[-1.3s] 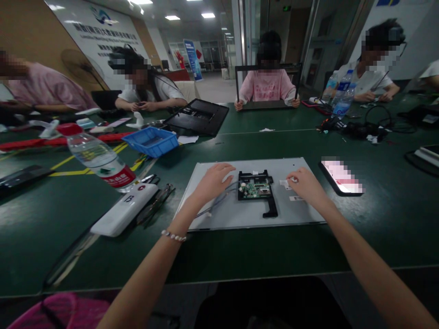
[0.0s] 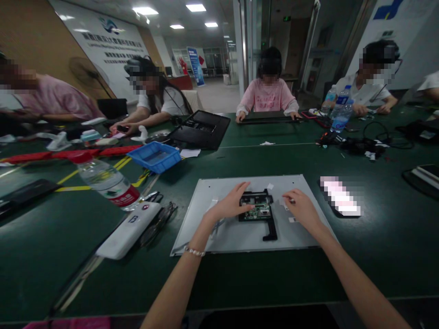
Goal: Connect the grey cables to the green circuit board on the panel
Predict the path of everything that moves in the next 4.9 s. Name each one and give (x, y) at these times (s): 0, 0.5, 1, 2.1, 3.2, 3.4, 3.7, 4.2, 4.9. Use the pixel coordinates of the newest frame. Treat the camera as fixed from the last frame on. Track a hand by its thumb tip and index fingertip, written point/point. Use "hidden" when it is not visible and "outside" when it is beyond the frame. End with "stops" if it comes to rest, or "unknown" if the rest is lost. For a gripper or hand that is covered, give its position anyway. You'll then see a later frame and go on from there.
small white tape square: (270, 186) (270, 189) (265, 187) (254, 190) (255, 191) (254, 190) (256, 190) stops
short white tape piece: (283, 200) hidden hidden (300, 203) (300, 203) (300, 203) (300, 203) (290, 199) (282, 203)
left hand: (253, 207)/(251, 183) (243, 224)/(245, 188) (244, 225)/(244, 189) (244, 224)/(245, 189) (245, 223)/(246, 190) (245, 223)/(246, 190) (245, 223)/(246, 189) (259, 227)/(268, 207) (260, 222)/(271, 210)
right hand: (287, 200)/(282, 199) (273, 192)/(269, 188) (274, 191)/(270, 191) (264, 194)/(259, 194) (263, 194)/(258, 193) (262, 192)/(257, 193) (262, 194)/(256, 194) (290, 200)/(287, 193) (286, 203)/(285, 203)

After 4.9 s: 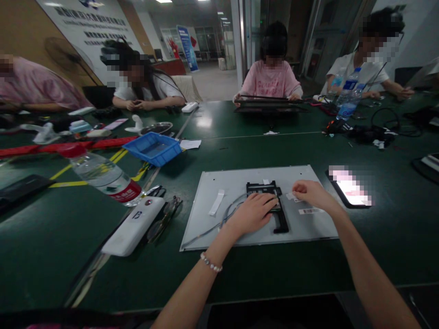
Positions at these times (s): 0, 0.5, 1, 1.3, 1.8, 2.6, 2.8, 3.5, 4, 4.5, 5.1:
long white tape strip: (217, 202) (217, 202) (217, 202) (217, 202) (217, 202) (218, 200) (221, 204) (230, 211) (231, 211) (232, 214) (231, 210)
short white tape piece: (291, 195) (286, 197) (283, 200) (283, 200) (283, 198) (284, 202) stops
left hand: (270, 214)/(281, 202) (276, 214)/(282, 198) (275, 215)/(282, 205) (275, 215)/(281, 205) (275, 216)/(282, 205) (222, 197)/(226, 192) (219, 190)/(220, 190) (226, 199)/(228, 190) (231, 217)/(235, 199) (230, 207)/(231, 193) (233, 213)/(233, 216)
right hand: (294, 194)/(294, 194) (290, 197)/(288, 196) (284, 202)/(282, 201) (284, 201)/(282, 200) (285, 194)/(281, 194) (281, 193)/(275, 191) (282, 191)/(276, 190) (241, 240)/(231, 220) (237, 252)/(228, 233) (278, 193)/(272, 187) (288, 204)/(284, 199)

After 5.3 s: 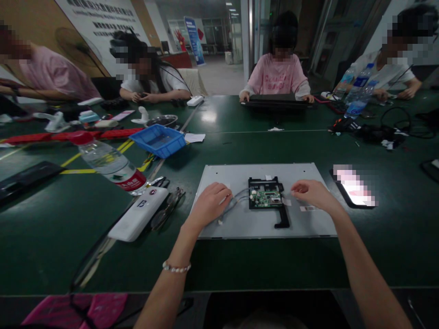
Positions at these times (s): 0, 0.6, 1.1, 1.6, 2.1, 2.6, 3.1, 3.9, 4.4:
long white tape strip: (230, 198) (223, 183) (222, 186) (215, 193) stops
small white tape square: (268, 177) (268, 177) (268, 177) (269, 177) (287, 176) (286, 176) (286, 176) (284, 177) hidden
short white tape piece: (287, 202) (292, 197) (294, 195) (296, 193) (296, 193) (296, 194) (297, 201) stops
left hand: (231, 197)/(231, 199) (229, 197)/(230, 200) (232, 199)/(231, 200) (233, 200)/(231, 203) (232, 199)/(230, 203) (231, 199)/(229, 203) (230, 198)/(232, 196) (254, 223)/(262, 203) (253, 222)/(261, 203)
right hand: (294, 195)/(291, 193) (293, 196)/(291, 194) (280, 182)/(275, 176) (270, 179)/(267, 177) (292, 177)/(290, 170) (300, 195)/(297, 195) (290, 180)/(287, 176) (285, 176)/(285, 177) (263, 182)/(261, 183)

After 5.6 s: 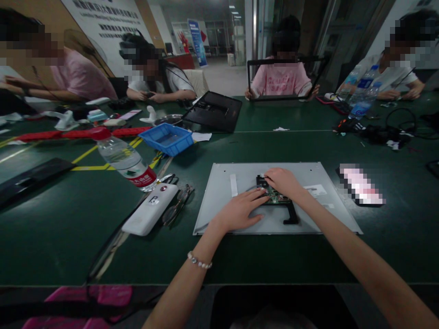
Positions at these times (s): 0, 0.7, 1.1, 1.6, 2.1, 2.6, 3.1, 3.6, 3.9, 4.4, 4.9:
long white tape strip: (233, 185) (233, 185) (233, 185) (233, 185) (233, 185) (233, 185) (241, 191) (245, 205) (245, 203) stops
short white tape piece: (320, 188) (306, 190) (307, 190) (295, 193) stops
left hand: (263, 218)/(271, 199) (263, 217)/(271, 198) (263, 217)/(271, 198) (263, 217)/(272, 197) (263, 217)/(272, 197) (233, 181)/(231, 166) (232, 176)/(233, 176) (236, 191)/(237, 192) (233, 192)/(233, 186) (238, 208)/(244, 200) (242, 207)/(241, 195)
right hand: (267, 178)/(266, 179) (311, 194)/(306, 192) (310, 189)/(307, 189) (298, 195)/(294, 194) (296, 195)/(293, 193) (300, 193)/(295, 193) (302, 192)/(297, 192) (265, 204)/(256, 195) (251, 217)/(241, 211) (252, 214)/(249, 215) (245, 259)/(244, 219)

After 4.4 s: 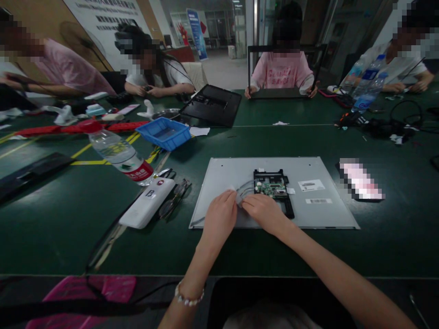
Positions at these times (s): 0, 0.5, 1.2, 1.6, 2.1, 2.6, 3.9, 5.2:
long white tape strip: (237, 196) (239, 197) (235, 194) (231, 182) stops
small white tape square: (261, 170) (261, 170) (261, 170) (261, 170) (262, 170) (284, 169) (293, 166) (262, 168)
short white tape piece: (291, 190) (291, 190) (291, 190) (303, 185) (318, 184) stops
left hand: (233, 203)/(239, 195) (237, 202)/(237, 190) (242, 208)/(244, 201) (230, 194)/(233, 196) (230, 195)/(233, 191) (230, 196)/(234, 194) (263, 196)/(260, 165) (263, 201)/(260, 165)
right hand: (247, 209)/(244, 210) (238, 253)/(238, 214) (293, 192)/(287, 182) (305, 185)/(304, 181) (266, 174)/(261, 169) (284, 163)/(279, 163) (292, 171)/(292, 162) (268, 168)/(263, 168)

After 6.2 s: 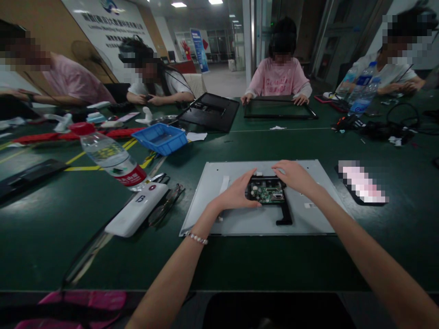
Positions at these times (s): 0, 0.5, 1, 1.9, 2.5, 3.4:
short white tape piece: (312, 187) (307, 187) (301, 188) (289, 193) stops
right hand: (276, 171)/(272, 171) (310, 188)/(308, 182) (304, 189)/(302, 189) (289, 193)/(286, 190) (290, 190)/(289, 191) (293, 184)/(290, 187)

